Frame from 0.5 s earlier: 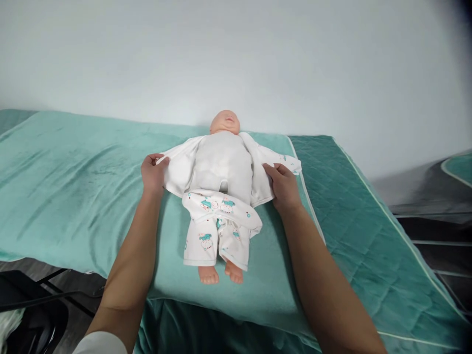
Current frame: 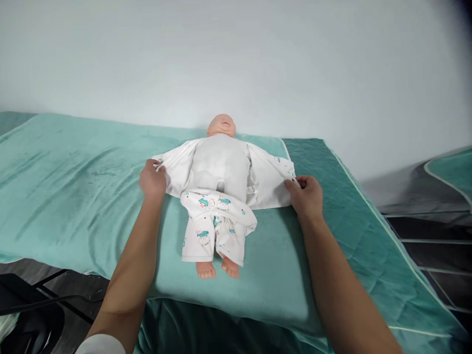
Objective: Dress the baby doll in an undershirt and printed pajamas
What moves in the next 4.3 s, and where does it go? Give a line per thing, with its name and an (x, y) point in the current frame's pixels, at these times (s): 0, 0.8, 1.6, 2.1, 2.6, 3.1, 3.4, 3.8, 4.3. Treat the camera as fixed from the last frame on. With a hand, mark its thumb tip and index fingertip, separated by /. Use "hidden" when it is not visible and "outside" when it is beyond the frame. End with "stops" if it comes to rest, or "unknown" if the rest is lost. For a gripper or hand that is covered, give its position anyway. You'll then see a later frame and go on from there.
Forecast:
white printed pajama pants: (217, 224) (218, 232) (218, 222) (222, 207) (221, 208) (220, 208) (218, 207) stops
left hand: (162, 169)/(159, 164) (205, 202)/(206, 197) (206, 187)/(196, 188) (203, 165)/(193, 169) (202, 171)/(196, 175) (197, 178)/(192, 174) (196, 171)/(194, 164) (200, 170)/(200, 162) (201, 177)/(200, 161)
right hand: (285, 182)/(292, 181) (237, 212)/(240, 212) (245, 202)/(252, 210) (256, 163)/(258, 175) (246, 168)/(249, 177) (246, 181)/(249, 178) (245, 177)/(248, 171) (241, 177)/(246, 168) (246, 177)/(247, 170)

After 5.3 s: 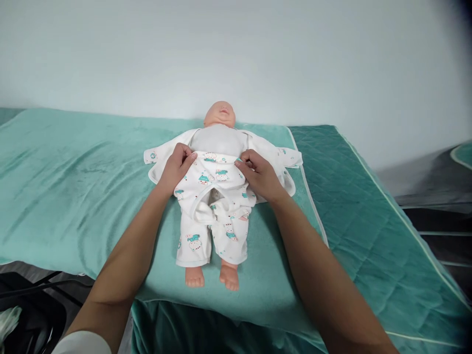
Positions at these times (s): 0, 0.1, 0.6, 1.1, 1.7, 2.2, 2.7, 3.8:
white printed pajama pants: (215, 206) (215, 203) (217, 202) (218, 194) stops
left hand: (198, 155)/(190, 158) (200, 149)/(191, 152) (204, 147)/(197, 149) (206, 133)/(197, 136) (201, 135)/(200, 132) (199, 145)/(204, 141) (194, 168)/(193, 155) unknown
right hand: (237, 162)/(244, 167) (237, 157)/(244, 163) (237, 146)/(242, 151) (237, 136)/(239, 142) (236, 136)/(229, 127) (242, 150)/(235, 142) (240, 159)/(240, 166) (236, 165)/(232, 157)

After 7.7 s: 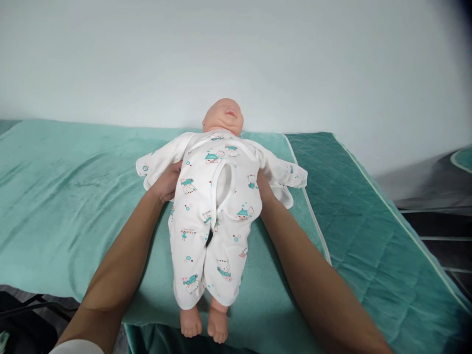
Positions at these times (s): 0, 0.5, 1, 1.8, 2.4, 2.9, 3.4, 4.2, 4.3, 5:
baby doll: (220, 169) (217, 171) (217, 171) (215, 173) (215, 173) (215, 173) (215, 173) (218, 169) (217, 170) (215, 178)
white printed pajama top: (221, 166) (220, 168) (220, 169) (217, 175) stops
white printed pajama pants: (214, 214) (211, 215) (210, 215) (212, 210) (213, 212) (214, 210) (211, 206) (216, 201) (214, 202) (215, 215)
left hand: (201, 173)/(204, 166) (195, 162)/(199, 169) (193, 167)/(195, 163) (185, 152)/(187, 151) (197, 147)/(193, 153) (196, 144)/(195, 145) (187, 193)/(191, 180) (200, 205)/(199, 198) (195, 205)/(193, 203) (180, 247)/(184, 239)
right hand: (239, 163)/(234, 167) (237, 163)/(229, 166) (233, 172)/(231, 173) (238, 152)/(237, 151) (233, 151)/(237, 157) (236, 147)/(234, 148) unknown

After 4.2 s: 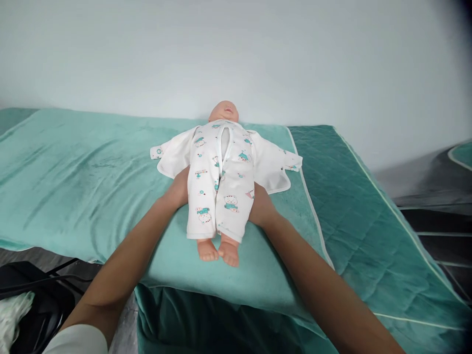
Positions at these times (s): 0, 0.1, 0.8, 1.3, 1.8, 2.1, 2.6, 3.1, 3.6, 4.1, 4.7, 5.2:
white printed pajama pants: (221, 180) (219, 180) (220, 187) (220, 188) (220, 193) (219, 192) (222, 197) (218, 199) stops
left hand: (207, 183)/(205, 178) (202, 183)/(200, 183) (189, 215)/(192, 208) (194, 242)/(200, 240) (180, 260)/(184, 258) (214, 250)/(220, 244) (221, 247)/(225, 252) (184, 211)/(186, 208) (168, 170)/(163, 169) (161, 167)/(159, 173) (195, 153)/(189, 162) (199, 192)/(200, 188)
right hand: (228, 200)/(226, 194) (230, 199)/(228, 194) (247, 226)/(241, 221) (202, 243)/(205, 238) (224, 265)/(221, 267) (241, 244)/(235, 239) (245, 253)/(243, 259) (262, 215)/(260, 215) (279, 178)/(285, 181) (212, 189)/(219, 195) (223, 145)/(221, 133) (226, 159)/(231, 147)

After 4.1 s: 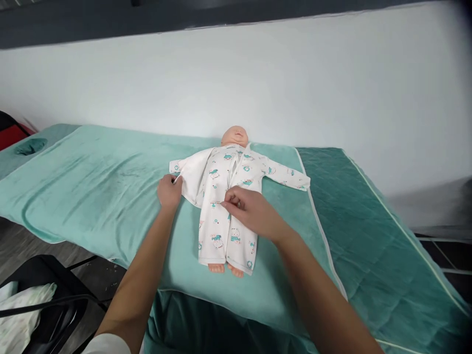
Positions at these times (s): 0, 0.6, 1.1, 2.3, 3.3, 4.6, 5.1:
left hand: (180, 178)/(177, 182) (213, 168)/(207, 176) (214, 202)/(215, 198) (225, 145)/(229, 144) (236, 144)/(237, 146) (233, 150)/(239, 147) (229, 152)/(238, 149)
right hand: (226, 200)/(232, 205) (236, 162)/(235, 151) (238, 175)/(244, 164) (252, 156)/(252, 159) (241, 145)/(240, 146) (243, 150)/(240, 149) (239, 161)/(232, 153)

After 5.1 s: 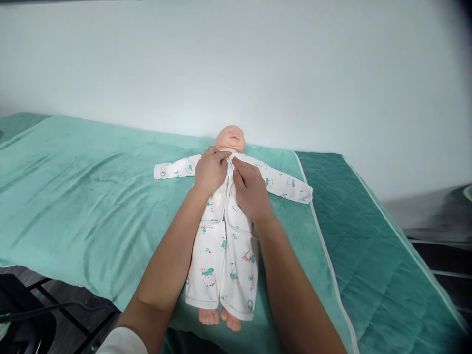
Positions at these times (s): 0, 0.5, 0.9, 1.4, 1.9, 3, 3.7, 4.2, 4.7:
left hand: (224, 158)/(234, 155) (222, 159)/(231, 153) (222, 159)/(232, 153) (222, 159)/(231, 154) (227, 171)/(227, 171) (239, 169)/(237, 172) (242, 171)/(233, 172) (234, 172)/(232, 170) (233, 175)/(231, 171)
right hand: (236, 171)/(227, 161) (230, 172)/(229, 160) (230, 171)/(229, 159) (229, 171)/(230, 158) (231, 176)/(236, 179) (238, 176)/(238, 172) (233, 183)/(235, 175) (231, 185)/(233, 170) (230, 185)/(233, 171)

